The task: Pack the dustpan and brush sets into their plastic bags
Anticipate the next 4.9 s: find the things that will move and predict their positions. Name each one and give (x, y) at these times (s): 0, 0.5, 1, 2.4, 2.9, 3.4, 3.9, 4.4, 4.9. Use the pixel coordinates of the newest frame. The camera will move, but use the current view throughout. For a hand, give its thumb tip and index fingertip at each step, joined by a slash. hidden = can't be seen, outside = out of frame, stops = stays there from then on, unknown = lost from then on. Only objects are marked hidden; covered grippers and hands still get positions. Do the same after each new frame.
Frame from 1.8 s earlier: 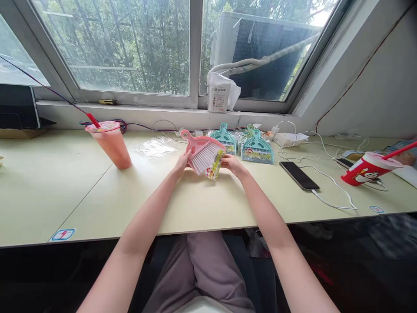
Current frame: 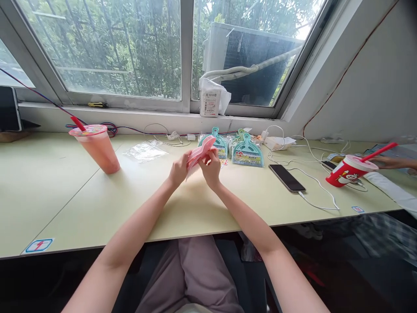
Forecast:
pink dustpan: (199, 153) (173, 156) (176, 173) (196, 183) (195, 182) (195, 182) (186, 169) (180, 160) (189, 166)
pink brush with white bristles: (201, 157) (206, 158) (214, 181) (196, 184) (195, 183) (195, 183) (186, 171) (180, 162) (189, 168)
colorful paper label: (223, 162) (223, 162) (223, 162) (223, 162) (223, 162) (223, 162) (220, 164) (211, 162) (189, 169)
left hand: (193, 161)/(191, 153) (163, 150)/(163, 152) (172, 163)/(168, 167) (197, 168)/(196, 170) (199, 167)/(193, 169) (199, 167)/(193, 169) (181, 165)/(183, 161) (174, 160)/(174, 157) (185, 168)/(187, 163)
right hand: (199, 157)/(200, 156) (206, 151)/(205, 155) (215, 166)/(215, 168) (197, 168)/(198, 162) (194, 168)/(196, 166) (194, 168)/(197, 166) (209, 169)/(209, 165) (211, 170)/(212, 153) (198, 168)/(194, 166)

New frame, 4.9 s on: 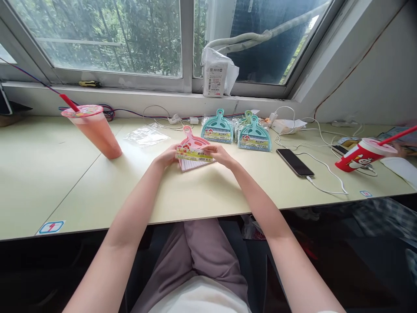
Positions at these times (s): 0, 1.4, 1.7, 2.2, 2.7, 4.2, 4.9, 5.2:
pink dustpan: (194, 150) (195, 139) (198, 141) (202, 142) (198, 152) (197, 147) (202, 139) (200, 140)
pink brush with white bristles: (194, 153) (196, 141) (199, 142) (202, 143) (199, 153) (197, 148) (203, 140) (201, 142)
colorful paper label: (194, 154) (201, 147) (203, 148) (208, 147) (204, 155) (203, 149) (207, 144) (205, 146)
clear plastic bag: (147, 136) (147, 136) (147, 136) (147, 136) (160, 141) (174, 131) (179, 119) (182, 117)
left hand: (190, 153)/(191, 148) (191, 149)/(189, 138) (195, 147)/(195, 137) (171, 144)/(168, 141) (168, 145)/(167, 145) (171, 137)/(174, 134) (167, 128)/(158, 124) (188, 137)/(192, 133)
right hand: (203, 152)/(199, 151) (213, 141)/(217, 134) (204, 149)/(205, 146) (208, 150)/(209, 145) (205, 155)/(205, 150) (206, 151)/(207, 146) (208, 147)/(211, 143) (205, 147)/(209, 144)

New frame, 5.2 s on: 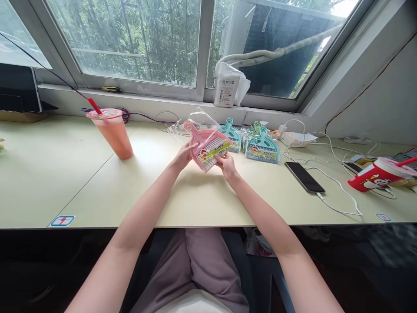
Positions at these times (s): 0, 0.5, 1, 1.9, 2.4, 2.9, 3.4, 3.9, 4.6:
pink dustpan: (209, 147) (213, 142) (212, 142) (215, 141) (221, 141) (218, 144) (210, 141) (204, 148) (212, 147)
pink brush with white bristles: (210, 149) (213, 144) (212, 143) (215, 144) (221, 143) (218, 146) (210, 143) (204, 149) (211, 149)
colorful paper label: (214, 153) (217, 152) (216, 152) (219, 154) (223, 152) (222, 155) (214, 152) (207, 156) (212, 156)
clear plastic bag: (199, 126) (204, 135) (207, 137) (214, 141) (221, 143) (218, 146) (211, 144) (206, 149) (212, 149)
left hand: (199, 144)/(201, 140) (210, 150)/(209, 143) (206, 149)/(198, 141) (212, 155)/(208, 142) (219, 161)/(215, 146) (215, 157)/(214, 147) (204, 154)/(206, 145) (195, 157)/(197, 156) (202, 149)/(208, 150)
right hand: (214, 154)/(217, 152) (218, 153)/(221, 150) (217, 153)/(220, 149) (222, 152)/(222, 150) (229, 149)/(228, 148) (228, 150)/(226, 150) (230, 146)/(224, 151) (222, 150)/(222, 152) (226, 154)/(225, 149)

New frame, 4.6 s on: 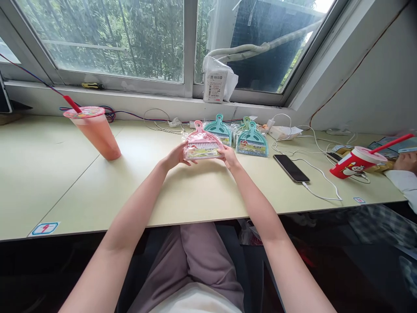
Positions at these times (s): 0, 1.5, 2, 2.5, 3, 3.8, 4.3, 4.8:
pink dustpan: (202, 143) (194, 142) (161, 141) stops
pink brush with white bristles: (202, 145) (194, 144) (162, 142) stops
colorful paper label: (202, 152) (194, 152) (165, 147) (155, 149) (158, 147) stops
clear plastic bag: (202, 145) (194, 144) (161, 142) stops
teal dustpan: (218, 130) (218, 130) (215, 130) (210, 131) (211, 134) (207, 126) (197, 146) (189, 139)
teal brush with blue bristles: (219, 132) (219, 132) (214, 133) (209, 134) (210, 137) (206, 128) (195, 148) (190, 142)
colorful paper label: (223, 138) (223, 138) (213, 138) (209, 139) (212, 143) (208, 135) (198, 157) (194, 147)
clear plastic bag: (219, 132) (219, 132) (214, 133) (209, 134) (210, 137) (206, 128) (195, 148) (190, 143)
left hand: (192, 146)/(198, 147) (182, 146)/(182, 144) (152, 147)/(142, 145) (168, 146)/(173, 143) (169, 153)/(173, 148) (175, 144)/(176, 135) (193, 139)/(196, 143) (178, 134)/(181, 135)
right hand: (217, 150)/(216, 145) (210, 146)/(211, 145) (227, 142)/(222, 139) (223, 133)/(222, 131) (226, 132)/(226, 132) (222, 117)/(219, 119) (213, 142)/(212, 136) (201, 156)/(202, 160)

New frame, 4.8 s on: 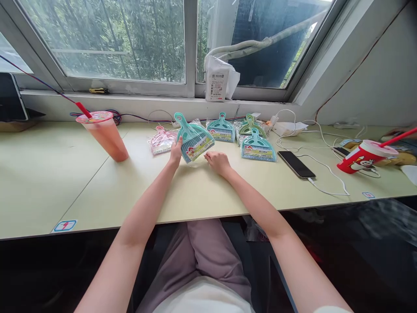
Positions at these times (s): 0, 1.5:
teal dustpan: (194, 139) (201, 154)
teal brush with blue bristles: (195, 142) (202, 155)
colorful paper label: (199, 147) (211, 153)
clear plastic bag: (195, 143) (171, 156)
left hand: (182, 135)/(185, 135) (169, 134)/(168, 137)
right hand: (205, 155)/(207, 159) (211, 153)/(212, 146)

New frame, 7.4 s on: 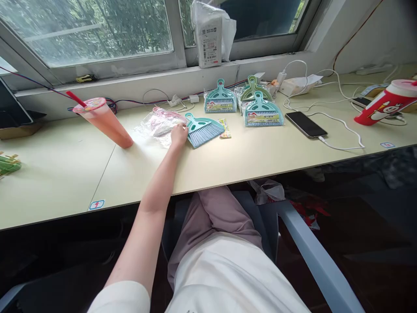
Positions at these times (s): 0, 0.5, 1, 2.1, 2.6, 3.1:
teal dustpan: (203, 130) (207, 129) (200, 129) (189, 124) (190, 136) (186, 131)
teal brush with blue bristles: (204, 131) (208, 132) (202, 132) (224, 118) (220, 138) (224, 137)
left hand: (188, 128)/(188, 127) (190, 128)/(189, 123) (187, 125)/(186, 120) (171, 119)/(176, 118) (178, 128)/(178, 127) (169, 125)/(172, 126)

